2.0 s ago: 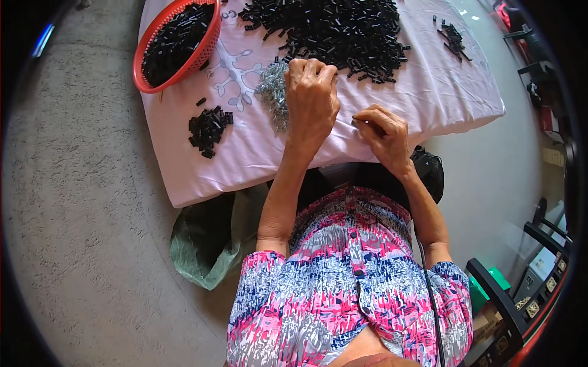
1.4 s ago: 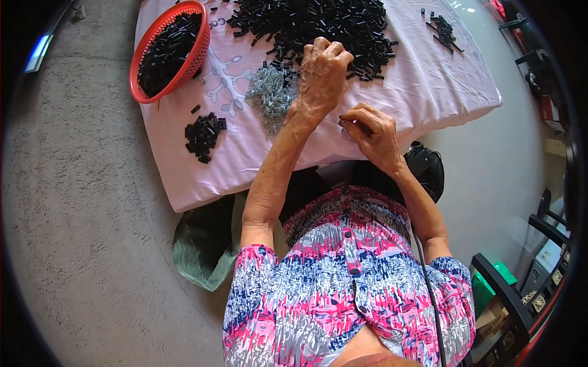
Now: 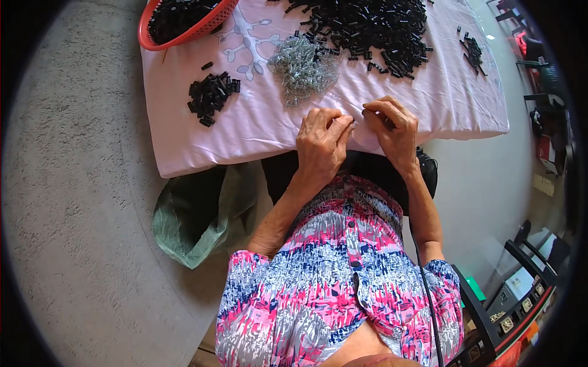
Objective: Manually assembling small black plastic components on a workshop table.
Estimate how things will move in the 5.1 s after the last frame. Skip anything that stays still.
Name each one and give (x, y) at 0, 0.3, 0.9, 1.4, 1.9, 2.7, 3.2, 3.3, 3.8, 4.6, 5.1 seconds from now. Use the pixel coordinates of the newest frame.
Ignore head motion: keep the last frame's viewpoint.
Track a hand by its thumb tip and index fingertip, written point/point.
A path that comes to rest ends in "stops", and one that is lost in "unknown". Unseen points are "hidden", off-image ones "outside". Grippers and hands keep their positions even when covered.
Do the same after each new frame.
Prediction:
small black plastic housing: (352, 121) (333, 122) (347, 125) (356, 132) (343, 122) (337, 119) (353, 129) (352, 133) (355, 139) (357, 151) (358, 152)
small black plastic insert: hidden hidden hidden hidden hidden hidden (370, 132) (367, 134) (363, 140) (362, 152) (362, 157)
left hand: (351, 128)/(350, 117) (334, 128)/(333, 117) (333, 130)/(338, 117) (344, 136)/(348, 126) (331, 125)/(340, 115) (327, 126)/(334, 113) (345, 136)/(349, 123) (345, 137)/(349, 124) (352, 146)/(352, 132) (350, 152)/(355, 142) (353, 153)/(358, 138)
right hand: (366, 114)/(367, 106) (343, 100)/(344, 94) (367, 135)/(363, 123) (368, 138)/(368, 129) (381, 115)/(381, 109) (369, 88)/(369, 80) (377, 139)/(375, 129) (376, 143)/(373, 132) (368, 147)/(366, 136) (364, 158)/(364, 149) (363, 164)/(365, 153)

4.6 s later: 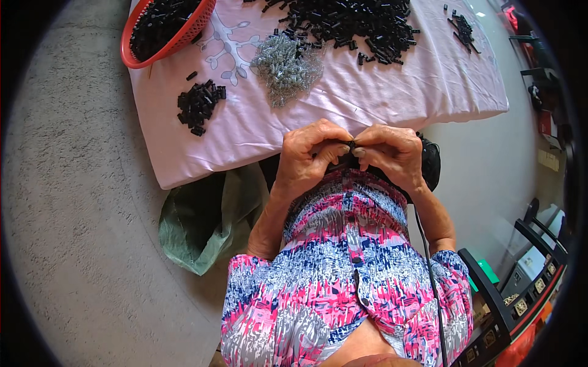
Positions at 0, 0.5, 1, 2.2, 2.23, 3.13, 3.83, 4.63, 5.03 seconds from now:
small black plastic housing: (350, 145) (351, 146) (349, 150) (351, 167) (351, 167) (180, 100) hidden hidden hidden
small black plastic insert: (355, 146) (355, 151) (353, 156) (352, 174) (352, 174) hidden hidden hidden hidden
left hand: (343, 147)/(346, 136) (346, 148)/(349, 132) (342, 151)/(343, 139) (346, 166)/(345, 147) (346, 166)/(345, 147) (183, 100)/(179, 96) (195, 104)/(188, 89) (319, 48)/(318, 41) (335, 33)/(341, 24)
right hand: (358, 152)/(357, 143) (357, 158)/(358, 147) (354, 163)/(359, 153) (346, 179)/(351, 155) (346, 178)/(351, 156) (383, 104)/(382, 94) (380, 106)/(379, 99) (374, 105)/(375, 98) (375, 106)/(374, 99)

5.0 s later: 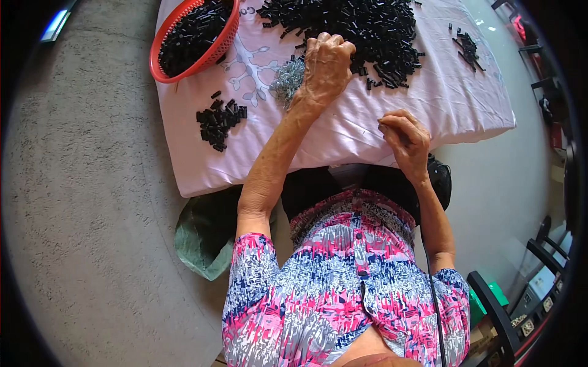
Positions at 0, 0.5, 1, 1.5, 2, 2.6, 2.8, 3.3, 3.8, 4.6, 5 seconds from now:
small black plastic housing: hidden (321, 126) (320, 144) (319, 138) (331, 134) (340, 135) (342, 138) (341, 141) (339, 148) (349, 147) (349, 152)
small metal spring: hidden hidden hidden hidden hidden hidden (351, 135) (351, 140) (351, 147) (354, 147) (355, 152)
left hand: (347, 59)/(352, 50) (321, 128)/(317, 117) (320, 148)/(316, 139) (322, 144)/(316, 136) (327, 138)/(326, 128) (339, 141)/(336, 130) (340, 143)/(335, 133) (340, 147)/(337, 135) (335, 153)/(332, 139) (345, 157)/(339, 145) (345, 160)/(341, 148)
right hand: (383, 129)/(382, 122) (371, 119)/(369, 112) (334, 119)/(332, 111) (332, 112)/(333, 105) (353, 131)/(351, 123) (366, 132)/(360, 123) (361, 139)/(355, 132) (360, 144)/(354, 139) (362, 150)/(356, 142) (360, 153)/(358, 146) (361, 156)/(358, 149)

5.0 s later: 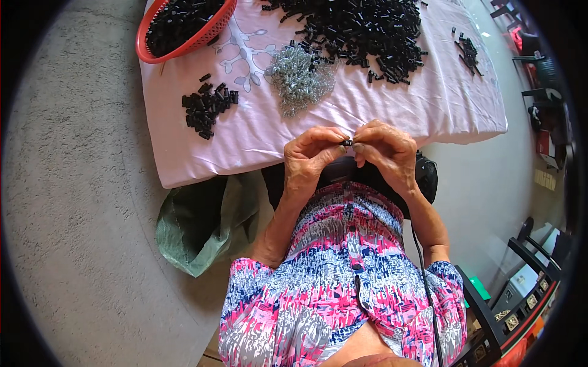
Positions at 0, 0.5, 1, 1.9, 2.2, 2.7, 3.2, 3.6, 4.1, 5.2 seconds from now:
small black plastic housing: (346, 143) (351, 146) (323, 125) (327, 127) (326, 127) (326, 122) (331, 120) (334, 125) (347, 143) (356, 157)
small black plastic insert: hidden hidden hidden hidden hidden hidden hidden (364, 131) (363, 145) (363, 156)
left hand: (341, 151)/(338, 139) (345, 153)/(342, 141) (312, 128)/(319, 120) (319, 133)/(322, 122) (318, 133)/(321, 122) (318, 126)/(322, 115) (322, 124)/(324, 114) (329, 134)/(329, 119) (339, 149)/(343, 136) (355, 163)/(355, 151)
right hand: (359, 148)/(357, 141) (359, 144)/(356, 139) (392, 86)/(392, 81) (388, 74)/(385, 69) (373, 83)/(371, 74) (373, 80)/(370, 70) (376, 84)/(374, 76) (371, 136)/(366, 125) (368, 149)/(364, 142) (371, 163)/(368, 154)

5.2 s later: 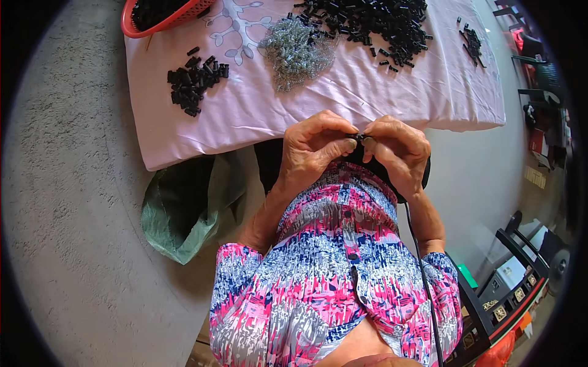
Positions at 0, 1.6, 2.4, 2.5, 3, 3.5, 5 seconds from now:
small black plastic housing: (355, 138) (351, 159) (349, 158) (339, 155) (198, 87) hidden hidden
small black plastic insert: (362, 138) (350, 168) (349, 165) hidden hidden hidden hidden
left hand: (353, 144)/(354, 131) (346, 156)/(345, 132) (340, 156)/(349, 135) (331, 149)/(337, 126) (200, 92)/(193, 88) (190, 67)/(183, 66) (370, 51)/(369, 42)
right hand: (370, 145)/(367, 136) (346, 175)/(353, 146) (344, 175)/(352, 146) (348, 170)/(351, 132) (373, 54)/(363, 33) (396, 81)/(394, 71) (396, 86)/(398, 76)

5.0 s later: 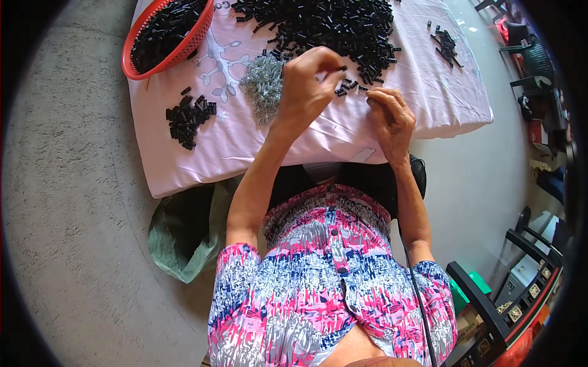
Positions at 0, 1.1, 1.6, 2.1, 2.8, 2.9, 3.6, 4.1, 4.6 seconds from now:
small black plastic housing: (342, 69) (309, 141) (308, 137) (330, 141) hidden hidden hidden hidden (328, 135)
small metal spring: hidden hidden hidden (343, 130) (338, 128) (337, 129) (334, 121) (337, 123) (335, 132)
left hand: (341, 75)/(339, 67) (304, 147)/(306, 136) (305, 144)/(305, 134) (323, 147)/(323, 136) (334, 138)/(330, 127) (334, 135)/(332, 126) (329, 128)/(329, 120) (305, 107)/(299, 102) (316, 140)/(317, 130)
right hand: (371, 104)/(371, 95) (311, 96)/(313, 88) (329, 104)/(325, 97) (352, 134)/(345, 125) (346, 129)/(343, 124) (343, 132)/(341, 128) (341, 129)/(336, 121) (341, 125)/(340, 119) (341, 139)/(339, 131)

